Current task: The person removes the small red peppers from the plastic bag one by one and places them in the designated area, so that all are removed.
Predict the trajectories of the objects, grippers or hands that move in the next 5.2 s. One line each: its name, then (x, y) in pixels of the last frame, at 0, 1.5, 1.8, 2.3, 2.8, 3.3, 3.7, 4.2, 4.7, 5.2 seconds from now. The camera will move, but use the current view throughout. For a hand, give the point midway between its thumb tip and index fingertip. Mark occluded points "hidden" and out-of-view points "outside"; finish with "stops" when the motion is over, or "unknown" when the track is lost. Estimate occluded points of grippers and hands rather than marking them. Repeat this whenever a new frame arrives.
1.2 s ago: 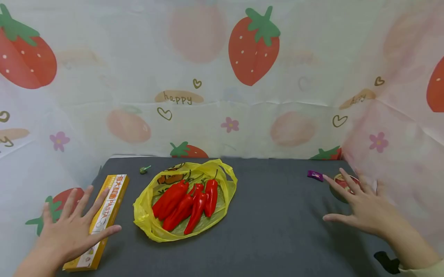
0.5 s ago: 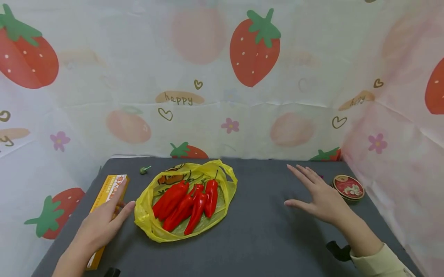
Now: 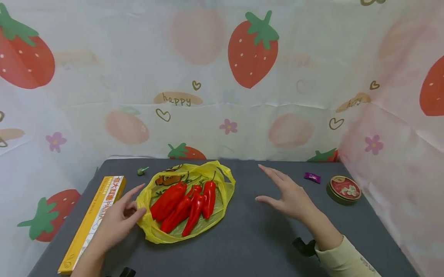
red pepper: (169, 202) (169, 202) (170, 202) (171, 195) (203, 181) (231, 182) (245, 184) (275, 189) (303, 205) (321, 211)
right hand: (253, 180) (184, 184) (176, 183) (185, 173) (210, 162) (230, 164) (241, 164) (271, 171) (293, 184) (307, 191)

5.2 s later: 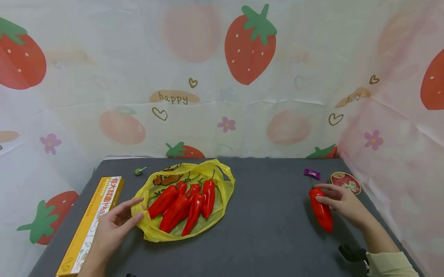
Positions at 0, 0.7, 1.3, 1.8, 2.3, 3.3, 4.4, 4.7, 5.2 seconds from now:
red pepper: (321, 209) (331, 220) stops
right hand: (307, 188) (313, 198) (311, 183) (284, 179) (263, 178) (224, 174) (203, 184) stops

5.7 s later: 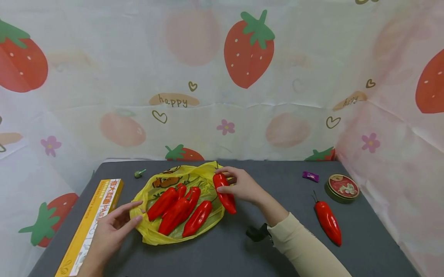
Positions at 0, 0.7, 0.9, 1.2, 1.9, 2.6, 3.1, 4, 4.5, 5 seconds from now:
red pepper: (225, 193) (252, 192) (261, 195) (274, 200) (303, 206) (313, 219) (316, 224) stops
right hand: (213, 178) (241, 176) (250, 178) (261, 182) (288, 186) (296, 199) (299, 203) (279, 190) (257, 186) (230, 187)

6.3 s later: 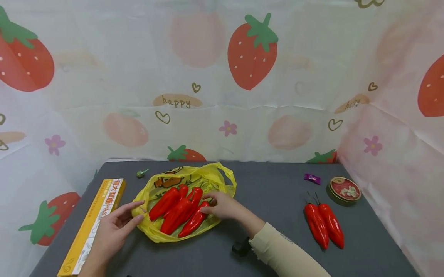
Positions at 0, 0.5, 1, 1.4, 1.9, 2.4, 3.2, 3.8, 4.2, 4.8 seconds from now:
red pepper: (195, 220) (199, 217) (220, 207) (237, 203) (252, 203) (269, 208) (300, 216) (305, 226) stops
right hand: (200, 201) (204, 198) (218, 185) (231, 181) (240, 184) (257, 189) (284, 197) (287, 208) (287, 208) (290, 210)

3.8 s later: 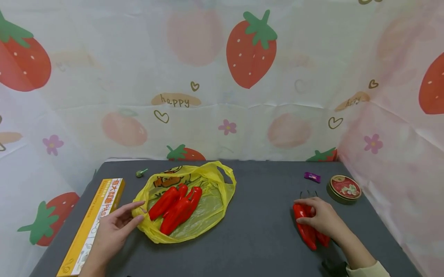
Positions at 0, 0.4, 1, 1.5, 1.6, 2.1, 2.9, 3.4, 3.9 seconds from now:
right hand: (287, 207) (287, 207) (290, 209) (286, 203) (282, 199) (253, 189) (209, 189) (190, 192) (182, 197)

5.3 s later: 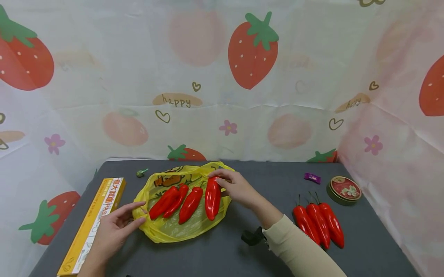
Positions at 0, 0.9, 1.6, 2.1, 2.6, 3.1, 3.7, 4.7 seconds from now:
red pepper: (213, 199) (246, 200) (272, 212) (288, 221) (292, 227) (292, 229) (291, 230) hidden
right hand: (209, 177) (235, 182) (260, 192) (273, 200) (277, 207) (276, 208) (257, 192) (225, 184)

